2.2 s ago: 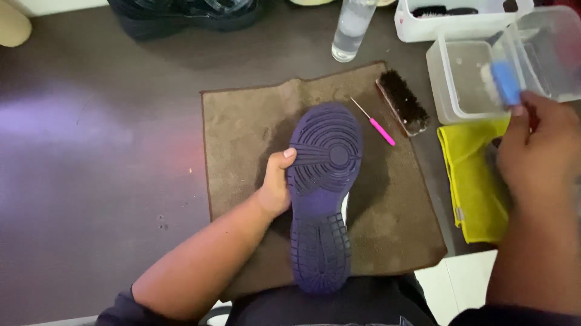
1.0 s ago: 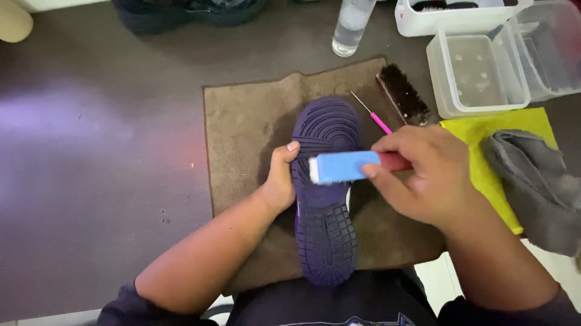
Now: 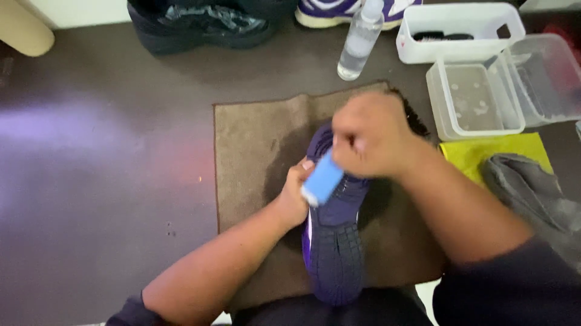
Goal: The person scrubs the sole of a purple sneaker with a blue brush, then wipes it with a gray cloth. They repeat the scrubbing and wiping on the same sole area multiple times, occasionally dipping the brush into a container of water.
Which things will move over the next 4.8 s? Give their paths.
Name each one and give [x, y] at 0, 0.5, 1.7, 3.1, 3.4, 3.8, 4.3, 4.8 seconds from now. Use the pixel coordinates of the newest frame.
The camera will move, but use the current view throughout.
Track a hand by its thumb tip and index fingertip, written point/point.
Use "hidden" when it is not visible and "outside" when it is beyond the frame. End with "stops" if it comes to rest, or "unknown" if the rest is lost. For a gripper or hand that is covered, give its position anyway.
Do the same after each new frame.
blue scrub brush with red handle: [339, 161] [339, 167] [345, 185] [350, 181] [334, 152] [339, 158] [342, 148] [347, 146]
left hand: [315, 173]/[322, 166] [319, 169]/[326, 159] [307, 156]/[322, 163] [311, 151]/[332, 150] [313, 163]/[325, 161] [314, 159]/[322, 149] [313, 161]/[326, 148] [309, 164]/[328, 160]
right hand: [330, 140]/[358, 146] [331, 145]/[356, 154] [336, 164]/[359, 174] [344, 168]/[363, 170] [335, 138]/[360, 144] [340, 143]/[362, 149] [348, 135]/[368, 138] [348, 131]/[372, 144]

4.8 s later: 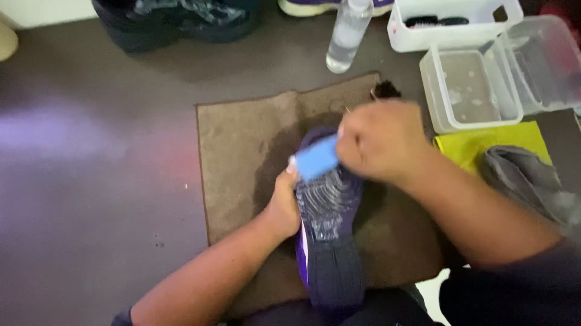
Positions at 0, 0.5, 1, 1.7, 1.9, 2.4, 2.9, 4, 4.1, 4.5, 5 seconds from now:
blue scrub brush with red handle: [339, 149] [341, 161] [365, 166] [374, 179] [360, 170] [375, 172] [378, 130] [344, 123] [335, 145] [348, 125] [341, 131]
left hand: [300, 164]/[320, 159] [296, 156]/[320, 152] [305, 164]/[320, 148] [298, 163]/[311, 149] [297, 161]/[310, 150] [302, 164]/[314, 143] [308, 168]/[314, 141] [316, 167]/[329, 147] [314, 163]/[326, 142] [308, 174]/[323, 153] [312, 173]/[326, 146]
right hand: [339, 132]/[365, 144] [332, 143]/[358, 152] [359, 150]/[378, 158] [368, 167]/[379, 170] [359, 152]/[370, 161] [368, 158]/[379, 163] [376, 111]/[396, 127] [335, 113]/[346, 112] [329, 136]/[340, 136] [335, 110]/[353, 118] [332, 111]/[337, 126]

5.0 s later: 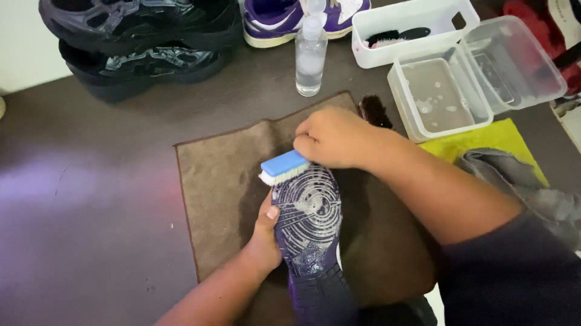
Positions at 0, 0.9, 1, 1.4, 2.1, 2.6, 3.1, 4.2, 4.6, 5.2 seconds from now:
blue scrub brush with red handle: [309, 157] [343, 155] [328, 184] [321, 175] [310, 159] [330, 159] [333, 161] [340, 163] [347, 173] [389, 129]
left hand: [283, 203]/[298, 172] [279, 200]/[292, 170] [277, 205]/[289, 169] [277, 202]/[288, 169] [287, 197]/[297, 173] [288, 196]/[297, 167] [283, 196]/[290, 169] [281, 197]/[290, 169] [277, 203]/[279, 176] [275, 198]/[283, 170]
right hand: [296, 139]/[306, 151] [340, 138]/[358, 149] [322, 167]/[345, 174] [311, 160]/[334, 164] [300, 149]/[313, 147] [325, 146]/[337, 154] [323, 151]/[339, 149] [335, 147]/[352, 155] [340, 157]/[358, 162] [397, 126]/[398, 128]

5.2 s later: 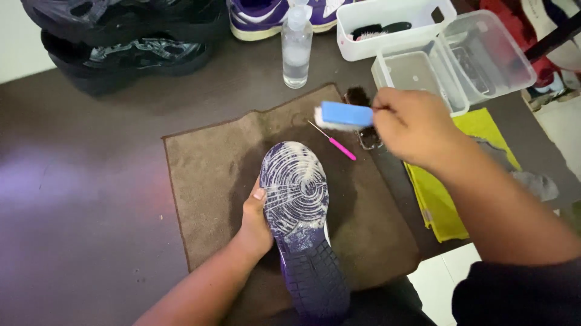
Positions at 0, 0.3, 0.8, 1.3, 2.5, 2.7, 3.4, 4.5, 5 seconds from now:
purple sneaker: [302, 231] [303, 233] [301, 235] [307, 242] [307, 232] [306, 230] [300, 228] stops
blue scrub brush with red handle: [372, 118] [346, 103] [344, 115] [321, 155] [323, 133] [317, 166] [309, 206] [300, 165] [335, 195]
left hand: [265, 188]/[273, 162] [266, 187]/[274, 160] [267, 189]/[273, 162] [274, 192]/[282, 157] [276, 189]/[292, 161] [276, 188]/[285, 161] [256, 175]/[291, 170] [264, 175]/[301, 188] [270, 181]/[285, 166]
right hand: [379, 114]/[381, 116] [349, 113]/[350, 108] [345, 138]/[344, 118] [312, 141]/[339, 159] [317, 118]/[338, 126] [306, 154]/[322, 160] [296, 190]/[320, 195] [290, 147]/[317, 157] [330, 180]/[341, 186]

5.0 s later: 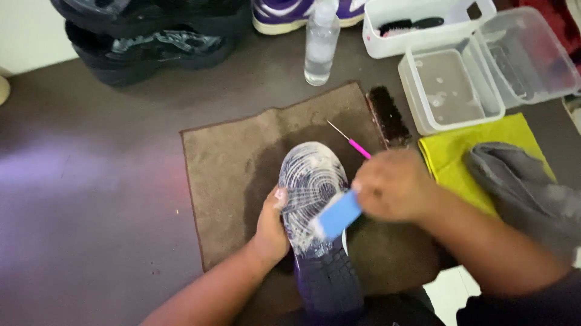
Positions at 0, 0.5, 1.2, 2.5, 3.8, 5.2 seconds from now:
purple sneaker: [319, 234] [320, 234] [322, 233] [321, 239] [303, 229] [318, 250]
blue scrub brush with red handle: [359, 201] [367, 164] [362, 145] [390, 129] [331, 147] [331, 147]
gray cloth: [525, 192] [525, 192] [525, 192] [525, 192] [559, 194] [312, 220]
left hand: [291, 181]/[306, 166] [287, 188]/[299, 171] [291, 190]/[308, 169] [285, 181]/[309, 164] [270, 192]/[283, 170] [258, 204]/[303, 163]
right hand: [356, 186]/[367, 192] [369, 145]/[384, 161] [365, 124]/[382, 141] [399, 128]/[399, 138] [510, 188]/[510, 158] [300, 246]/[283, 219]

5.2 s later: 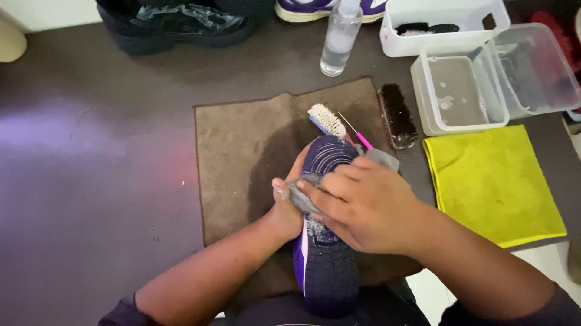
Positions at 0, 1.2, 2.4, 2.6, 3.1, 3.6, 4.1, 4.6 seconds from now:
gray cloth: [331, 188] [343, 229] [324, 203] [343, 232] [321, 183] [367, 208] [345, 140] [373, 121]
left hand: [274, 176]/[318, 145] [302, 162]/[326, 142] [306, 162]/[331, 146] [306, 163]/[330, 146] [301, 158]/[330, 147] [305, 161]/[330, 144] [307, 165]/[331, 159] [308, 165]/[332, 159]
right hand: [314, 216]/[300, 189] [355, 246]/[330, 218] [328, 226]/[310, 195] [354, 254]/[328, 223] [334, 205]/[314, 175] [376, 226]/[357, 198] [352, 156]/[325, 135] [380, 139]/[355, 113]

